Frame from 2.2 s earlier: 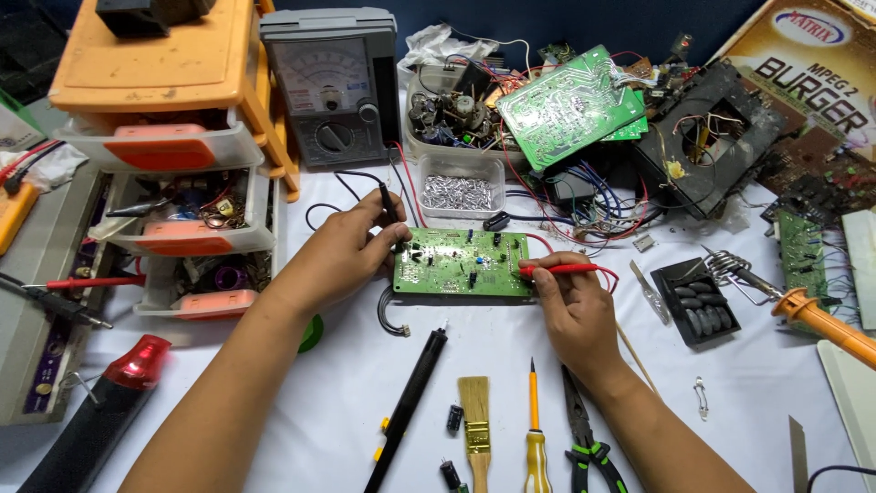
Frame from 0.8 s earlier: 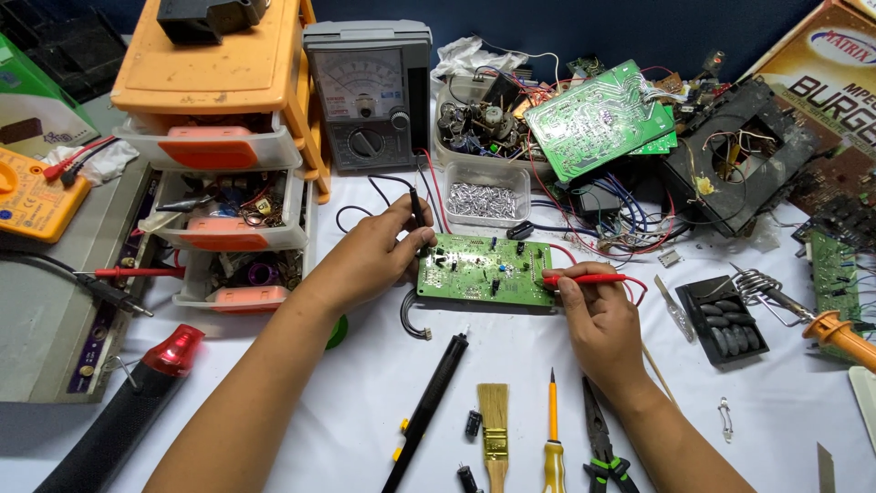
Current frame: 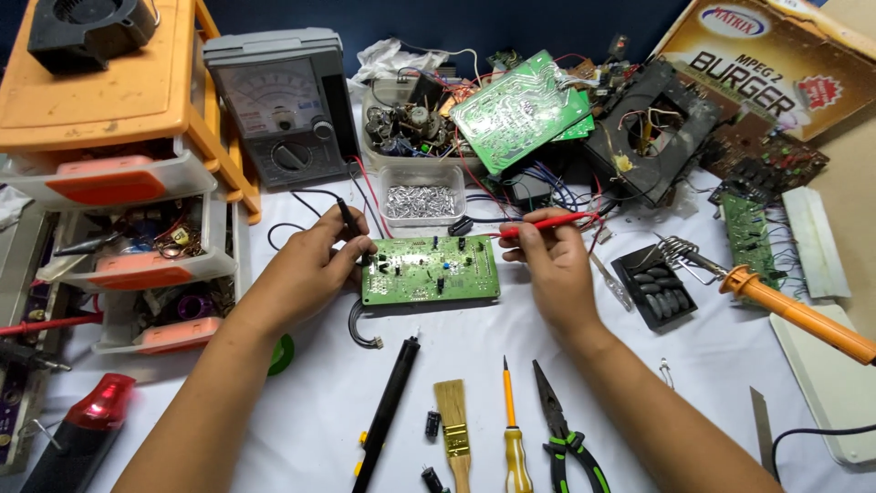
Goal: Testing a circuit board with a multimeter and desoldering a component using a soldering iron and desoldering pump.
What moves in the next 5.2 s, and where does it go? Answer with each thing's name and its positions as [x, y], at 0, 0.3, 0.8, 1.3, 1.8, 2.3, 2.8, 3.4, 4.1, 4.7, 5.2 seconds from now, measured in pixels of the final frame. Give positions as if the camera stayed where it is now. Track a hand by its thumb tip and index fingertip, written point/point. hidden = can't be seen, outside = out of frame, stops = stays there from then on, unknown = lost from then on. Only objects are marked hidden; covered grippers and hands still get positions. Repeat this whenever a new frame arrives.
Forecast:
red multimeter probe: [542, 225] [536, 233] [535, 238] [533, 237] [531, 238] [534, 237] [532, 238] [532, 237] [535, 246] stops
right hand: [527, 229]/[527, 221] [522, 235]/[520, 231] [519, 239]/[516, 235] [517, 238]/[514, 235] [515, 239]/[515, 236] [516, 240]/[514, 237] [517, 241]/[514, 238] [516, 240]/[514, 237] [519, 247]/[516, 245] stops

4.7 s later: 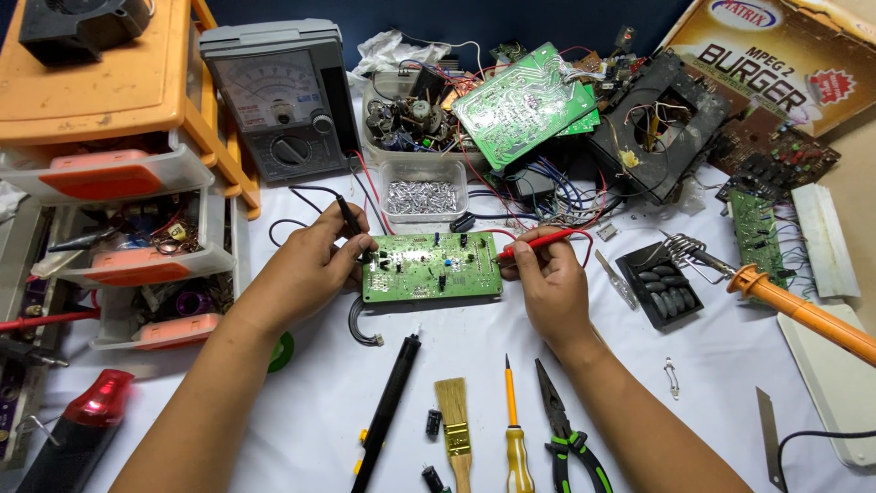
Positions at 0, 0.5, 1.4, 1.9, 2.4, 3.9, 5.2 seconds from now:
red multimeter probe: [538, 242] [539, 243] [537, 243] [534, 242] [499, 258] stops
right hand: [522, 246]/[519, 243] [522, 245]/[522, 241] [518, 246]/[517, 244] [517, 245]/[515, 243] [479, 264]/[479, 254] stops

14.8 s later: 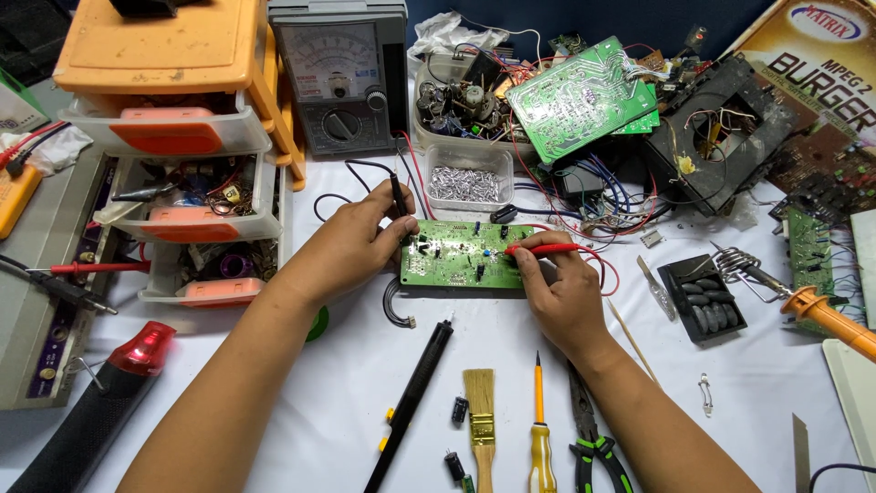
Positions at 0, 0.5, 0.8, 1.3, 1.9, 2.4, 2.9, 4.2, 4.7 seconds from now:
red multimeter probe: [542, 249] [542, 249] [542, 249] [553, 253] [535, 264] stops
right hand: [523, 249]/[523, 243] [524, 250]/[524, 242] [523, 251]/[524, 242] [531, 255]/[530, 246] [515, 269]/[515, 261] stops

